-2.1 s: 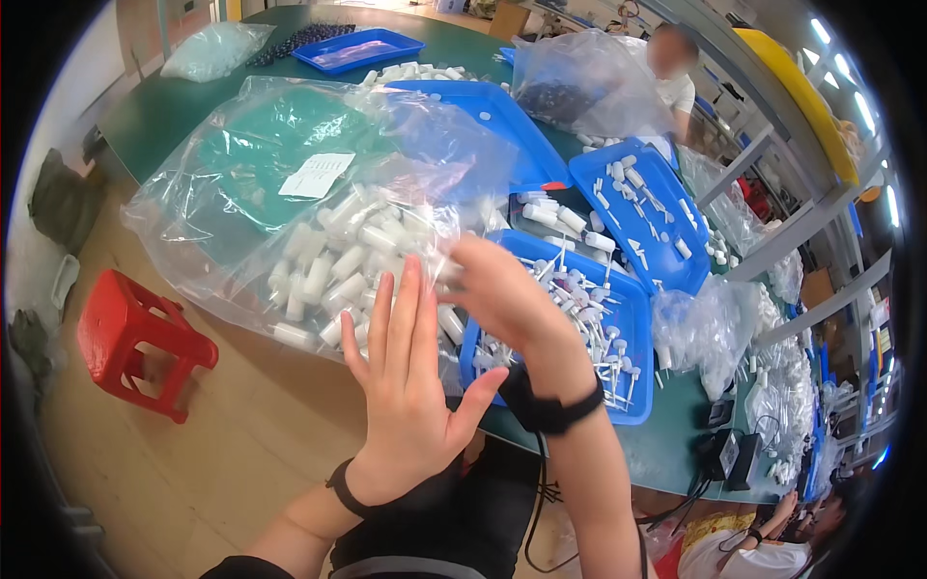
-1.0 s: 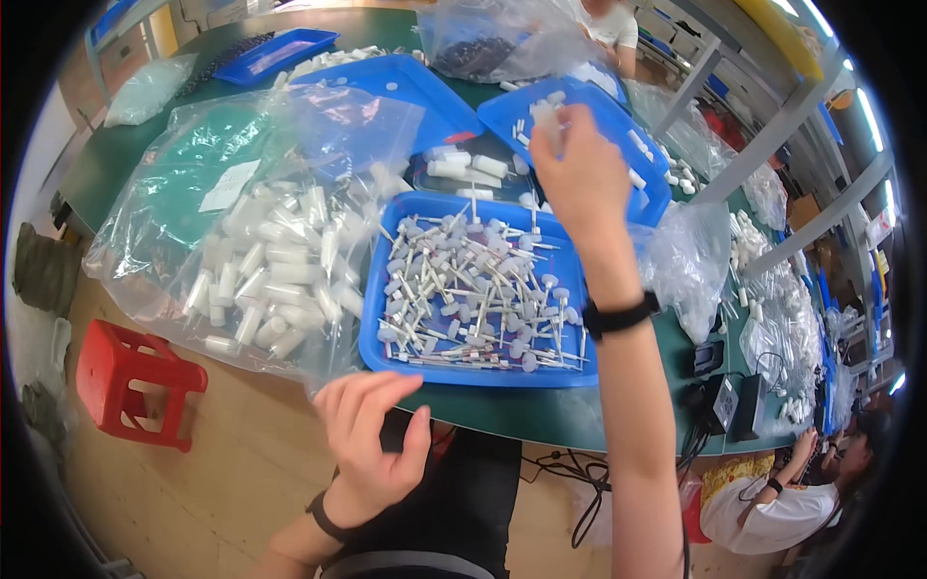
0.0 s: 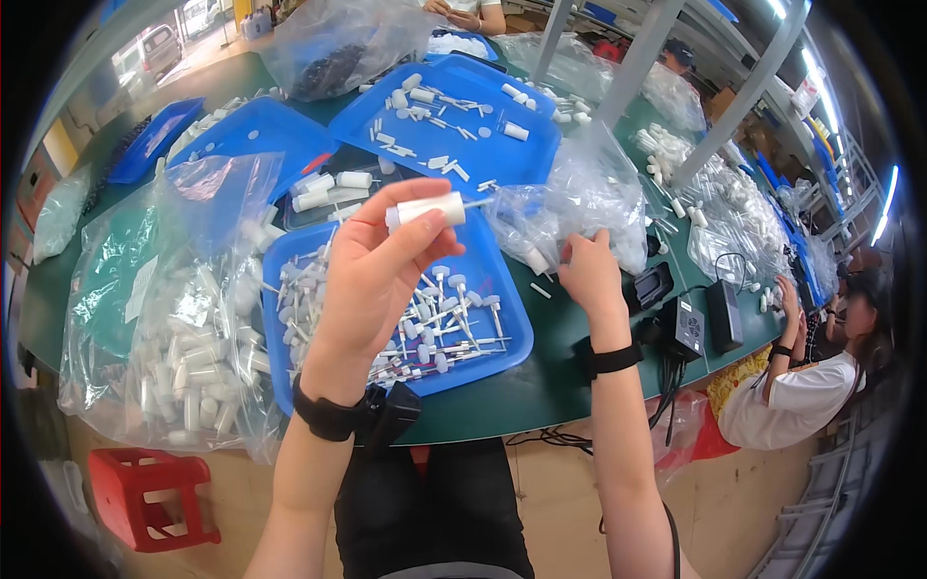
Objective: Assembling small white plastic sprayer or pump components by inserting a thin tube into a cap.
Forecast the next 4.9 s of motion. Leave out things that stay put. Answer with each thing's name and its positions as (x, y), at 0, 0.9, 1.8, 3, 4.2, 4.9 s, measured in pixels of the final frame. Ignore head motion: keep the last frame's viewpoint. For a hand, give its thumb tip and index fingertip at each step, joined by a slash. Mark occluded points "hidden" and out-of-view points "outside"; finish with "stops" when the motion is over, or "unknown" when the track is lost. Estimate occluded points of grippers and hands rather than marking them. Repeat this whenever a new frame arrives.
white cylinder with gray cap and stem: (429, 213) (414, 224) (434, 326) (416, 484) (434, 445) (436, 449)
left hand: (431, 214)/(444, 182) (431, 238)/(426, 214) (426, 355)/(409, 312) (434, 497)/(423, 475) (443, 461)/(458, 447) (441, 454)/(463, 446)
right hand: (568, 265)/(571, 251) (499, 238)/(494, 201) (528, 355)/(535, 296) (449, 495)/(452, 471) (456, 462)/(431, 468) (453, 450)/(439, 459)

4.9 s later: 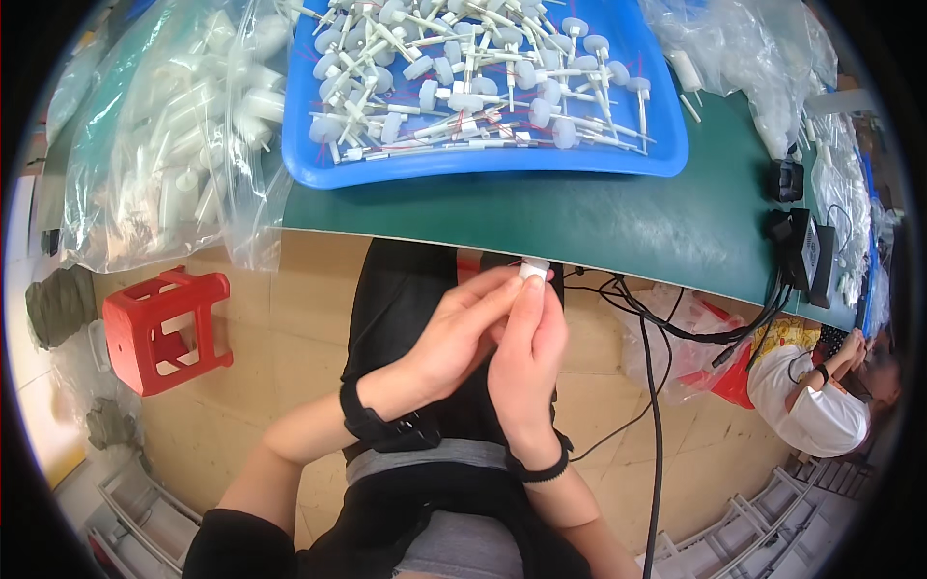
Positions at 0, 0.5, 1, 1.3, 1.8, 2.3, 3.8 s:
white cylinder with gray cap and stem: (533, 272) (523, 343) (525, 283) (522, 284) (528, 281) (537, 277) (522, 295)
left hand: (513, 283)/(540, 278) (511, 356)/(529, 335) (511, 299)/(528, 290) (506, 295)/(523, 300) (517, 285)/(534, 289) (522, 282)/(557, 273) (513, 275)/(569, 290)
right hand: (535, 281)/(507, 290) (527, 351)/(499, 320) (536, 298)/(491, 296) (528, 297)/(487, 302) (537, 291)/(488, 297) (531, 294)/(518, 295) (495, 315)/(517, 314)

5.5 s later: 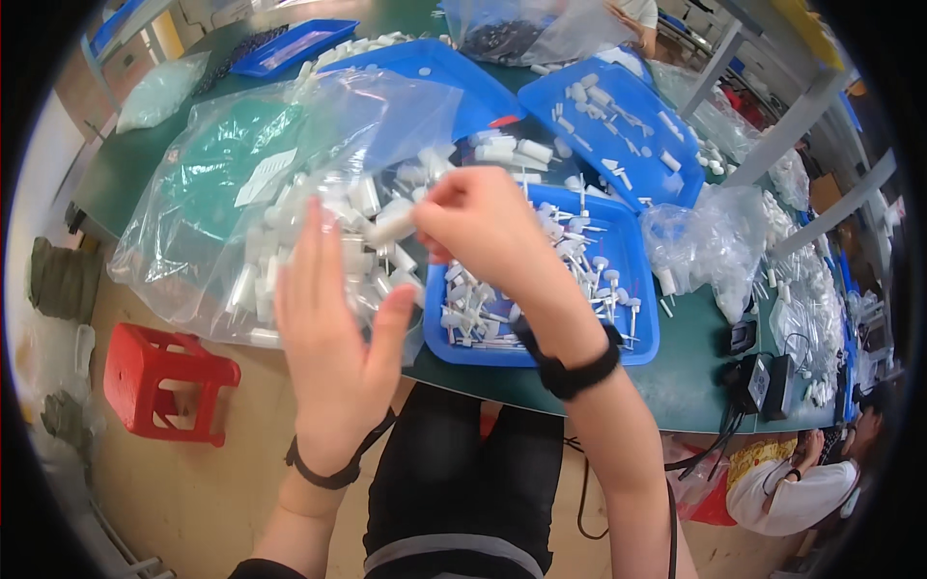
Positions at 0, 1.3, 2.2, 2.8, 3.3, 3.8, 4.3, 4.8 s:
thin white stem with gray cap: hidden (585, 186) (625, 150) (538, 118) (540, 158) (563, 180) (575, 207) (568, 226)
white plastic cylinder: hidden hidden hidden (565, 188) (608, 183) (621, 202) (607, 218) (590, 242)
left hand: (405, 295)/(333, 225) (509, 353)/(509, 316) (622, 190)/(592, 142) (516, 110)/(522, 111) (526, 149)/(531, 144) (550, 183)/(551, 167) (560, 207)/(560, 199) (572, 228)/(561, 235)
right hand: (424, 214)/(431, 217) (582, 203)/(587, 201) (658, 144)/(652, 149) (578, 191)/(587, 185) (609, 197)/(604, 179) (623, 219)/(620, 197) (609, 235)/(615, 210) (584, 254)/(591, 225)

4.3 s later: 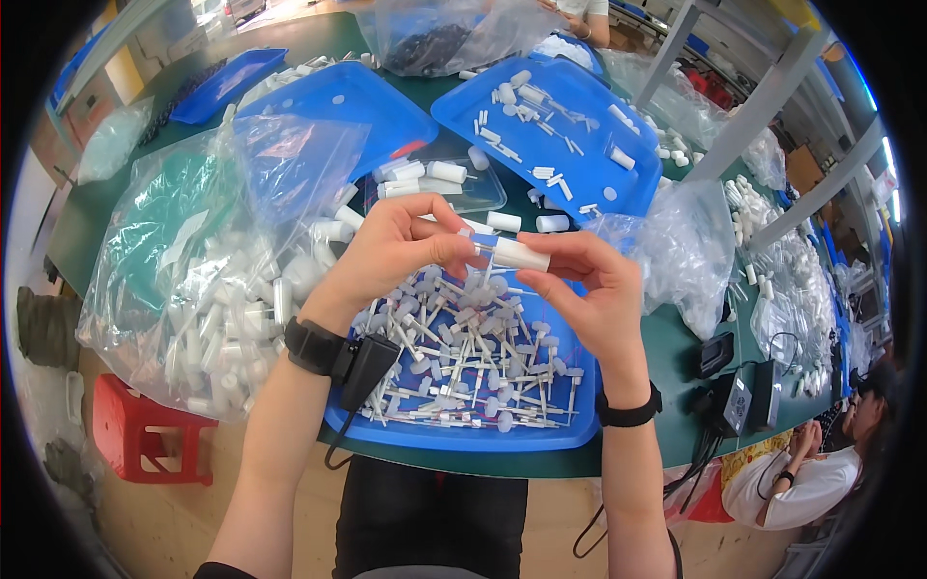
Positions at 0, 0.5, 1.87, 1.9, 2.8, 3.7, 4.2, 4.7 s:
thin white stem with gray cap: (482, 246) (472, 272) hidden hidden hidden hidden hidden hidden
white plastic cylinder: (521, 256) (502, 287) (472, 260) (468, 261) hidden hidden hidden hidden
white plastic cylinder: (504, 221) (504, 221) (504, 221) (504, 221) (498, 218) (565, 230) (559, 238) (566, 246)
thin white stem with gray cap: hidden hidden hidden hidden hidden (470, 240) (487, 227) (485, 232)
left hand: (462, 250)/(463, 238) (475, 275)/(468, 282) (468, 240)/(451, 238) (465, 241)/(448, 239) (457, 292)/(487, 288) (476, 252)/(482, 239) (468, 225)/(496, 203) (471, 250)/(498, 213)
right hand: (524, 277)/(532, 244) (496, 303)/(502, 267) (435, 503)/(414, 491) (432, 502)/(410, 490) (506, 223)/(512, 216) (567, 236)/(554, 219) (566, 249)/(563, 224) (568, 259)/(565, 231)

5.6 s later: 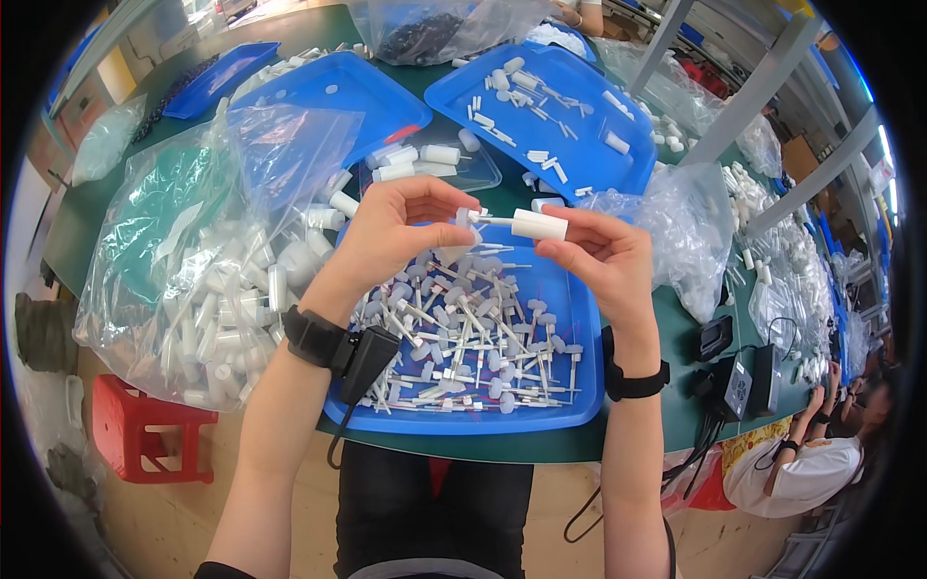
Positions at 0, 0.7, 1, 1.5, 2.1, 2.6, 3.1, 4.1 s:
white plastic cylinder: (539, 226) (516, 237) (511, 239) (478, 201) hidden hidden (462, 267) (462, 267)
thin white stem with gray cap: (477, 219) (478, 231) (480, 236) (450, 197) hidden hidden hidden hidden
thin white stem with gray cap: hidden hidden hidden hidden (513, 274) (470, 254) (474, 240) (478, 207)
left hand: (463, 238)/(473, 207) (474, 249)/(482, 218) (477, 251)/(487, 222) (457, 215)/(461, 187) (467, 258)/(465, 238) (482, 257)/(499, 234) (475, 228)/(485, 212) (466, 222)/(470, 199)
right hand: (547, 248)/(548, 211) (528, 258)/(531, 221) (519, 263)/(520, 233) (508, 288)/(517, 275) (538, 278)/(540, 267) (577, 286)/(583, 258) unknown

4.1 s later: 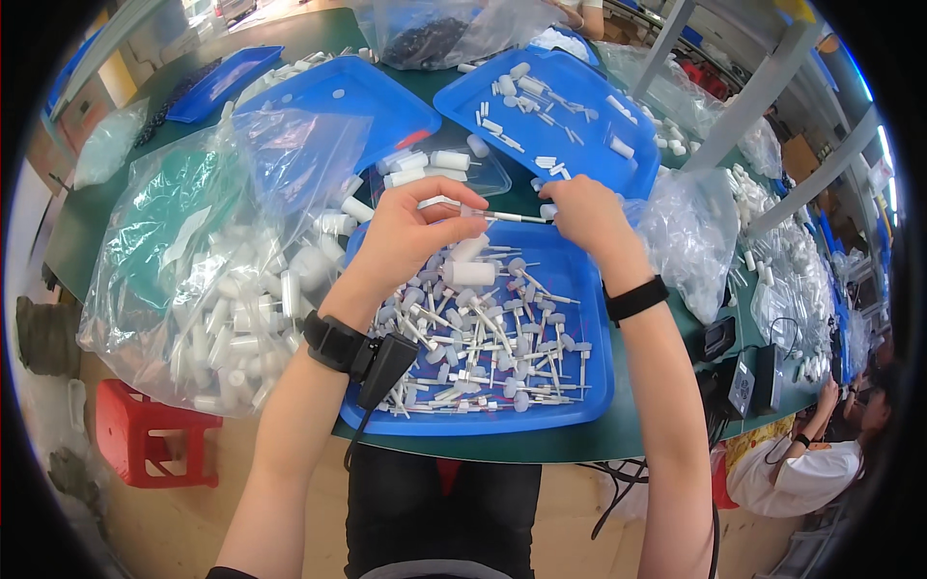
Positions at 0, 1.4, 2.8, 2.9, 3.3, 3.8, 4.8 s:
thin white stem with gray cap: (490, 214) (481, 240) hidden hidden hidden hidden hidden
white plastic cylinder: (550, 211) (540, 251) (498, 251) stops
thin white stem with gray cap: hidden hidden (523, 213) (492, 202) (460, 178) (448, 173) (450, 168)
left hand: (478, 228)/(481, 206) (477, 217)/(485, 227) (474, 241)/(487, 191) (461, 220)/(471, 184) (437, 176)/(432, 132) (417, 166)/(420, 149) (418, 169)/(422, 151)
right hand: (562, 209)/(550, 197) (555, 271)/(556, 241) (543, 220)/(547, 241) (525, 209)/(527, 232) (490, 173)/(481, 204) (483, 213)/(491, 209) (552, 169)/(571, 162)

